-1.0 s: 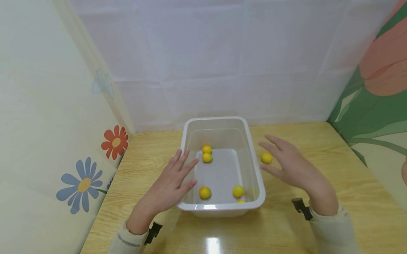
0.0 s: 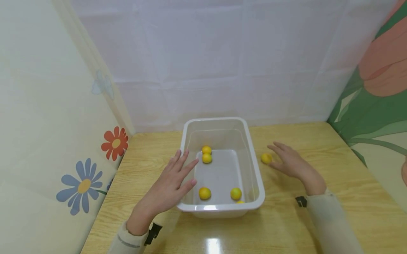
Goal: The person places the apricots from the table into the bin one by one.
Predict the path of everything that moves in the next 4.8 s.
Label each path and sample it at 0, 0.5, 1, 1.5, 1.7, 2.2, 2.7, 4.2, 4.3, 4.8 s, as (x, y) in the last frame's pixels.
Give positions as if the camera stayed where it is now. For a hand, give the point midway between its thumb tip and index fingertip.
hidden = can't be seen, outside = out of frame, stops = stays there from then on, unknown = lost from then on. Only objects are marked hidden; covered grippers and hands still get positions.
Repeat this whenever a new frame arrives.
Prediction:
yellow apricot: (266, 158) (266, 158) (266, 158) (266, 159) (266, 159) (267, 155) (266, 150) (251, 151) (248, 153) (240, 161)
right hand: (262, 155) (261, 157) (260, 158) (260, 159) (261, 159) (261, 157) (260, 151) (246, 153) (243, 155) (235, 161)

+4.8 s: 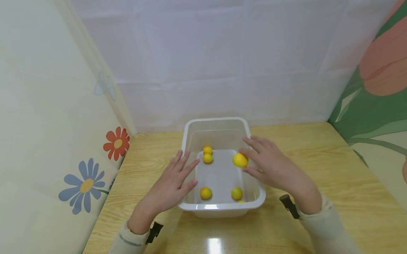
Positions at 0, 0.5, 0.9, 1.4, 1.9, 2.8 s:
yellow apricot: (240, 160) (218, 162) stops

